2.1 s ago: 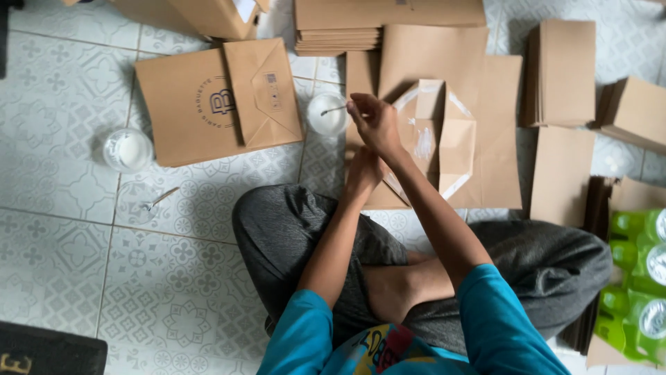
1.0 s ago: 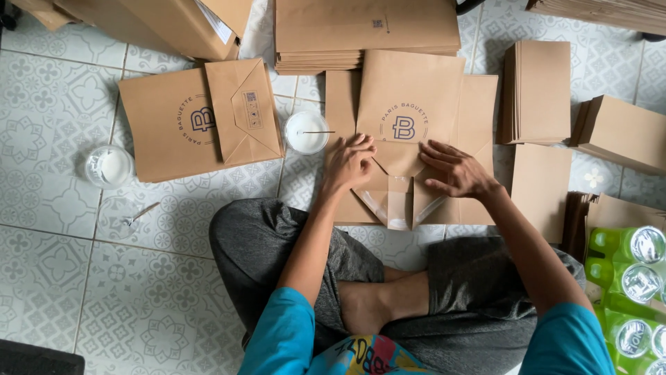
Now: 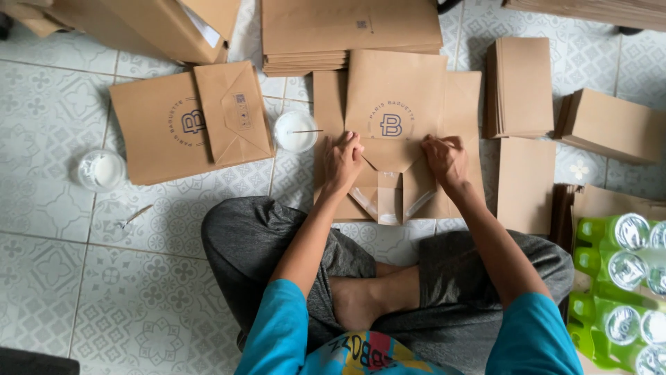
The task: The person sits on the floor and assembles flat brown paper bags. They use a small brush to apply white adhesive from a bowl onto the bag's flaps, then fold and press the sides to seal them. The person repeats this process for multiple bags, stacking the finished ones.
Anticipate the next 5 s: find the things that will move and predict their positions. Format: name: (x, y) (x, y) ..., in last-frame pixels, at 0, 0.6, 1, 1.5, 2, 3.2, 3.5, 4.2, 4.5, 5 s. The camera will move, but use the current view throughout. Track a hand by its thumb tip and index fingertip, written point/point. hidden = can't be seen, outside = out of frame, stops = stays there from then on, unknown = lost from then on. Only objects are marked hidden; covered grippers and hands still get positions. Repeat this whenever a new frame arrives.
brown paper bag with folded bottom: (393, 130) (392, 128) (394, 124) (394, 121) (398, 119) (399, 119) (398, 119) stops
left hand: (361, 148)/(361, 143) (373, 164)/(378, 154) (374, 208)/(376, 150) (359, 196)/(370, 164) (372, 169)/(377, 144) (372, 166)/(378, 158) (371, 169)/(380, 157) (349, 187)/(373, 137) (348, 189)/(372, 137) (361, 180)/(371, 157)
right hand: (425, 143)/(425, 144) (410, 170)/(381, 167) (413, 213)/(406, 157) (409, 211)/(412, 167) (419, 172)/(422, 147) (369, 182)/(408, 130) (430, 186)/(443, 134) (366, 185)/(382, 135) (364, 171)/(372, 137) (381, 142)/(375, 133)

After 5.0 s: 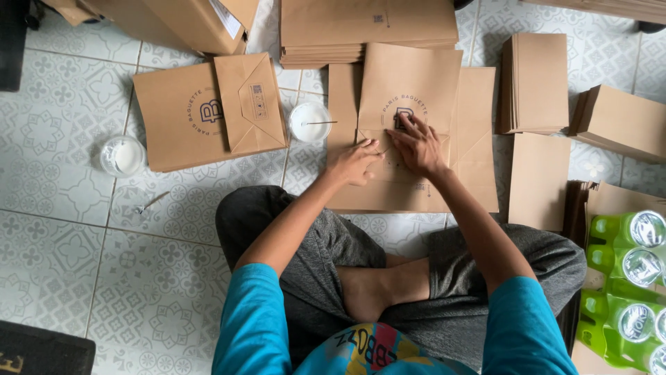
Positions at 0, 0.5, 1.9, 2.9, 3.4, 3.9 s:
brown paper bag with folded bottom: (408, 115) (395, 103) (395, 112) (401, 112) stops
left hand: (372, 178)/(383, 155) (383, 167)/(392, 139) (366, 155)/(374, 144) (359, 162)/(380, 138) (356, 168)/(378, 143) (356, 167)/(378, 140)
right hand: (394, 140)/(388, 131) (385, 159)/(383, 141) (392, 169)/(376, 146) (394, 167)/(375, 149) (410, 181)/(409, 161) (409, 172)/(397, 150)

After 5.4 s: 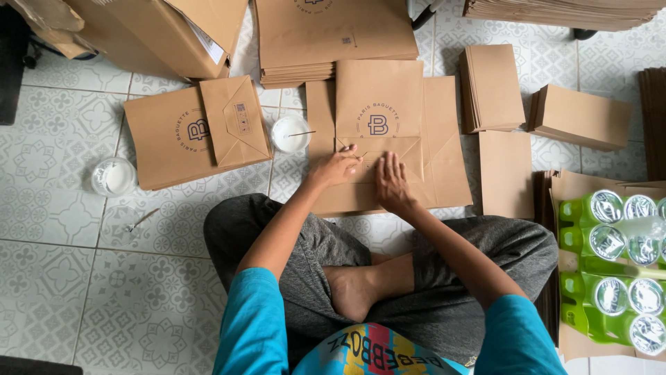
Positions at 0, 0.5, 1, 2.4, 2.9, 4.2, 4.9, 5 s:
brown paper bag with folded bottom: (379, 123) (379, 123) (378, 125) (376, 123) (377, 123) (378, 131) (376, 141) (375, 138)
left hand: (353, 173)/(359, 165) (342, 187)/(357, 149) (340, 188)/(360, 161) (368, 116)/(363, 96) (369, 106)/(359, 83) (371, 187)/(367, 163) (364, 187)/(344, 169) (359, 187)/(342, 169)
right hand: (383, 187)/(380, 160) (350, 174)/(358, 145) (358, 155)/(359, 149) (368, 138)/(374, 114) (364, 128)/(373, 109) (371, 187)/(368, 164) (386, 202)/(407, 182) (387, 194)/(408, 174)

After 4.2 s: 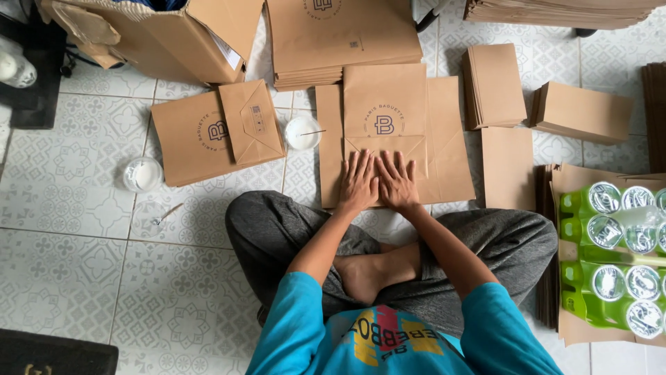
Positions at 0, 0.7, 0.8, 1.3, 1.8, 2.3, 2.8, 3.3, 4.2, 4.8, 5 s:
brown paper bag with folded bottom: (385, 124) (383, 135) (382, 131) (377, 166) (383, 174) (244, 176) (229, 178) (224, 178) (222, 170) stops
flat unfolded brown paper bag: (447, 140) (447, 140) (447, 140) (447, 140) (447, 140) (447, 140) (447, 140) (447, 140) (447, 140) (380, 178) (379, 179)
left hand: (377, 180)/(373, 156) (370, 181)/(351, 162) (365, 180)/(348, 162) (359, 202)/(339, 189) (350, 196)/(339, 183) (253, 222)/(222, 217) (211, 221)/(173, 222) (229, 216)/(198, 210) (333, 218)/(318, 207) stops
right hand: (378, 180)/(375, 157) (393, 195)/(414, 175) (394, 187)/(415, 167) (398, 200)/(415, 182) (418, 214)/(421, 208) (296, 201)/(309, 162) (267, 192)/(272, 163) (268, 207)/(254, 178) (412, 204)/(417, 188) (429, 198)/(443, 188) (428, 202)/(441, 190)

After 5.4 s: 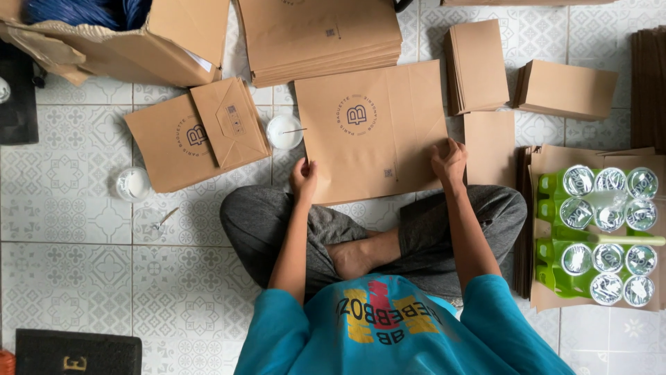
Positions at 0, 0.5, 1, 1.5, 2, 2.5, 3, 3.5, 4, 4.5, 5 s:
flat unfolded brown paper bag: (375, 131) (376, 127) (385, 125) (391, 113) (390, 113) (387, 113) (396, 118) (409, 119) (387, 132) (391, 132) (406, 130)
left hand: (315, 161)/(306, 157) (321, 157)/(311, 153) (331, 164)/(329, 166) (331, 162)/(325, 147) (329, 152)/(326, 139) (321, 130)/(316, 117) (323, 114)/(315, 100) (328, 140)/(321, 124) (329, 150)/(326, 142) (332, 150)/(324, 134) (343, 152)/(333, 147)
right hand: (432, 148)/(449, 138) (442, 141)/(453, 129) (453, 137)/(462, 123) (467, 135)/(479, 127) (468, 129)/(476, 122) (473, 151)/(474, 124) (467, 136)/(466, 123) (498, 133)/(495, 124) (446, 149)/(467, 133) (462, 141)/(467, 133) (480, 142)/(491, 131)

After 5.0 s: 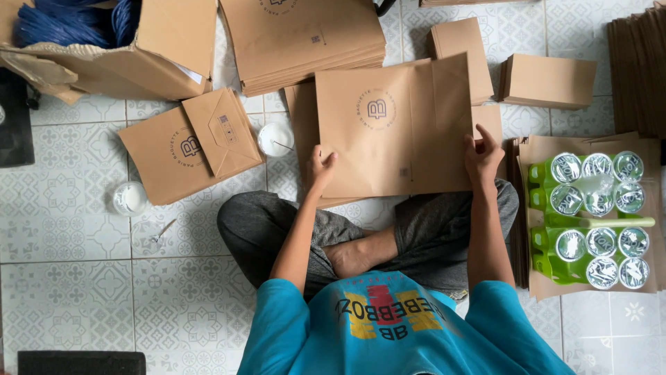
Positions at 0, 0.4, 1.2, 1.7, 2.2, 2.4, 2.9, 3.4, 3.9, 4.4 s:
flat unfolded brown paper bag: (395, 128) (389, 135) (392, 132) (382, 129) (380, 125) (385, 126) (387, 129) (384, 140) (394, 135) (390, 133)
left hand: (336, 154)/(326, 150) (331, 158)/(319, 151) (347, 155)/(326, 140) (345, 151)/(327, 141) (343, 149)/(326, 140) (342, 149)/(326, 140) (336, 149)/(324, 140) (318, 156)/(303, 147) (320, 142)/(310, 126) (311, 139)/(305, 124)
right hand: (468, 136)/(478, 124) (454, 141)/(462, 130) (465, 133)/(468, 124) (435, 132)/(434, 132) (437, 101)/(436, 104) (449, 107)/(452, 94) (453, 121)/(451, 117) (448, 133)/(460, 147) (457, 154)/(472, 161) (465, 171)/(478, 164)

